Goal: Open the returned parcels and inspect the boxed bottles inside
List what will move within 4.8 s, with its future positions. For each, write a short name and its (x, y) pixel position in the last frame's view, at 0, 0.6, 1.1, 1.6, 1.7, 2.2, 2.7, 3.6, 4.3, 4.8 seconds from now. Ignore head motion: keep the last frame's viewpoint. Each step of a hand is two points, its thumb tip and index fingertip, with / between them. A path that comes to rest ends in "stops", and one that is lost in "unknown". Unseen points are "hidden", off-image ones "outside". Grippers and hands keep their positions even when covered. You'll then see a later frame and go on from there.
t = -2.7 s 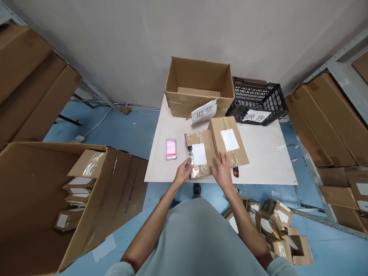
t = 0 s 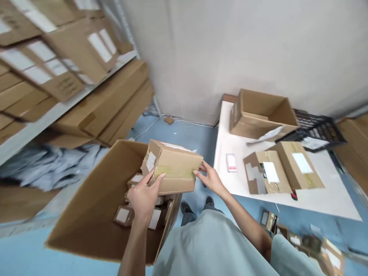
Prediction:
long taped cardboard parcel: (173, 168) (275, 170) (282, 163) (276, 160) (277, 159) (285, 149) (296, 150) (278, 162) (279, 172) (274, 171)
small torn cardboard parcel: (267, 172) (267, 172) (287, 166) (286, 167) (288, 167) (296, 157) (301, 156) (302, 153) stops
large cardboard parcel with white label: (300, 165) (313, 162) (324, 163) (323, 162) (325, 162) (334, 156) stops
left hand: (161, 176)/(155, 168) (265, 186)/(269, 184) (274, 179)/(275, 179) (267, 169)/(256, 161) (268, 168)/(258, 160) (279, 158)/(269, 150) (289, 170)/(287, 162) (253, 175)/(261, 173) (259, 186)/(245, 167) (260, 185)/(247, 179)
right hand: (194, 171)/(193, 159) (305, 185)/(305, 178) (310, 185)/(316, 178) (305, 187)/(321, 177) (307, 184)/(323, 175) (318, 173)/(329, 168) (310, 175)/(305, 170) (291, 164)/(291, 159) (291, 187)/(289, 181) (284, 188)/(280, 182)

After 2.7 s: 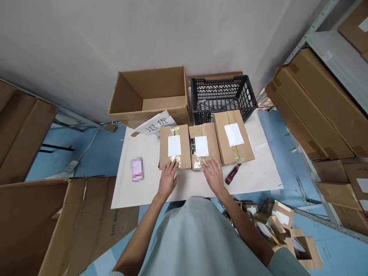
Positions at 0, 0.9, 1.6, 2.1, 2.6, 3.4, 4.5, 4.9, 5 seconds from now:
long taped cardboard parcel: (175, 147) (161, 170) (164, 183) (167, 180) (165, 179) (166, 176) (169, 190) (174, 188) (171, 189)
small torn cardboard parcel: (204, 146) (195, 144) stops
left hand: (179, 172)/(179, 161) (133, 193)/(144, 187) (138, 206)/(127, 184) (143, 202)/(143, 194) (135, 190)/(139, 187) (136, 200)/(138, 197) (126, 208)/(132, 198) (138, 216)/(144, 200) (135, 212)/(139, 199)
right hand: (206, 170)/(202, 164) (177, 165)/(182, 156) (173, 197)/(183, 185) (177, 195)/(181, 185) (177, 182)/(179, 181) (176, 196)/(180, 192) (189, 189)/(195, 185) (195, 189)/(201, 184) (189, 190)/(197, 185)

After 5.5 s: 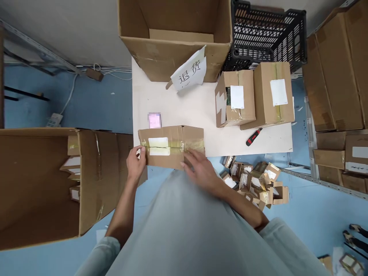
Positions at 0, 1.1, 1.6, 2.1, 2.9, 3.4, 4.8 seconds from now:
long taped cardboard parcel: (171, 147) (186, 128) (181, 126) (177, 126) (177, 126) (180, 126) (186, 129)
small torn cardboard parcel: (235, 98) (235, 98) (235, 98) (238, 98) (245, 98) stops
large cardboard parcel with white label: (275, 94) (275, 94) (275, 94) (273, 95) (284, 94) stops
red and black utility knife: (254, 136) (254, 136) (254, 136) (254, 136) (254, 136) (248, 143) (169, 128)
left hand: (144, 148)/(144, 147) (158, 124)/(157, 124) (173, 119)/(171, 110) (230, 116)/(225, 111) (235, 116)/(228, 113) (165, 126)/(159, 121) (157, 131)/(162, 125)
right hand: (183, 163)/(179, 153) (210, 128)/(210, 131) (243, 133)/(241, 132) (277, 112)/(288, 112) (268, 129)/(270, 133) (242, 143)/(243, 144) (179, 129)/(166, 125)

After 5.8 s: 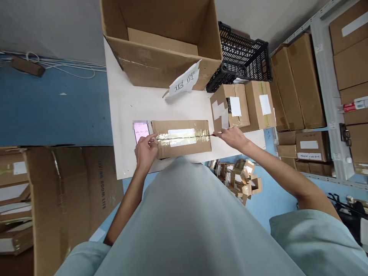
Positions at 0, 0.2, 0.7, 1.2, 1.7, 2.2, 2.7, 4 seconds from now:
red and black utility knife: (217, 135) (218, 134) (206, 136) (219, 135) (211, 141) (212, 139) (217, 143) (215, 145)
left hand: (154, 142)/(157, 135) (155, 142)/(157, 135) (157, 141)/(157, 134) (160, 139)/(159, 134) (181, 137)/(175, 129) (187, 142)/(179, 130) (208, 135)/(210, 125) (209, 139)/(208, 138)
right hand: (226, 134)/(215, 133) (227, 135)/(215, 133) (217, 135)/(205, 134) (229, 135)/(218, 132) (215, 143)/(211, 141) (214, 141)/(211, 142) (220, 146)/(217, 137) (220, 150)/(217, 142)

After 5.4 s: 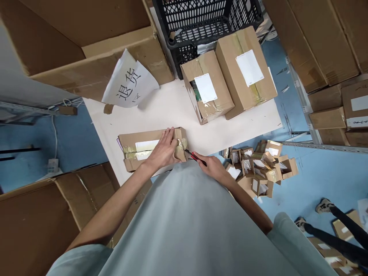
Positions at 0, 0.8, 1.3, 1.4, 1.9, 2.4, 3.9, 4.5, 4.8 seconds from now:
long taped cardboard parcel: (151, 149) (160, 146) (157, 143) (159, 144) (157, 146) (160, 144) (160, 142) (140, 151) (149, 144)
red and black utility knife: (197, 158) (201, 139) (194, 126) (178, 141) (138, 167) (143, 171) (211, 134) (206, 137) (206, 137)
left hand: (180, 161)/(179, 145) (158, 141)/(153, 130) (131, 145)/(131, 139) (130, 146)/(131, 140) (131, 148)/(132, 142) (132, 146)/(133, 141) (158, 149)/(142, 142) (152, 157)/(121, 141) (144, 157)/(115, 141)
right hand: (200, 161)/(194, 153) (197, 147)/(203, 132) (185, 138)/(188, 121) (170, 150)/(172, 134) (139, 174)/(138, 160) (147, 180)/(145, 167) (209, 136)/(208, 131) (179, 141)/(178, 144) (179, 140)/(179, 138)

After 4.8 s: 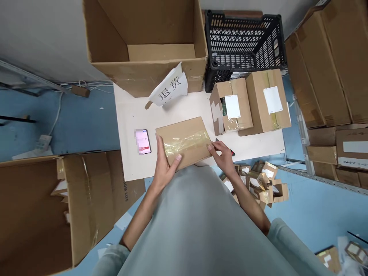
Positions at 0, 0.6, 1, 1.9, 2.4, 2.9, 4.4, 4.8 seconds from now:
long taped cardboard parcel: (183, 143) (175, 151) (174, 152) (176, 152) (173, 151) (173, 152) (161, 156) (179, 152)
red and black utility knife: (227, 149) (227, 149) (225, 146) (208, 158) (202, 151) (202, 156) (197, 145) (217, 148)
left hand: (179, 154)/(157, 135) (195, 155)/(193, 140) (194, 157)/(192, 143) (195, 155)/(200, 143) (195, 155)/(200, 143) (194, 157)/(200, 146) (165, 167)/(154, 152) (179, 163)/(172, 147)
right hand: (209, 146)/(205, 144) (207, 151)/(202, 150) (222, 150)/(222, 142) (208, 160)/(204, 148) (201, 162)/(204, 148) (201, 167)/(204, 154) (194, 142)/(196, 147) (214, 145)/(215, 149)

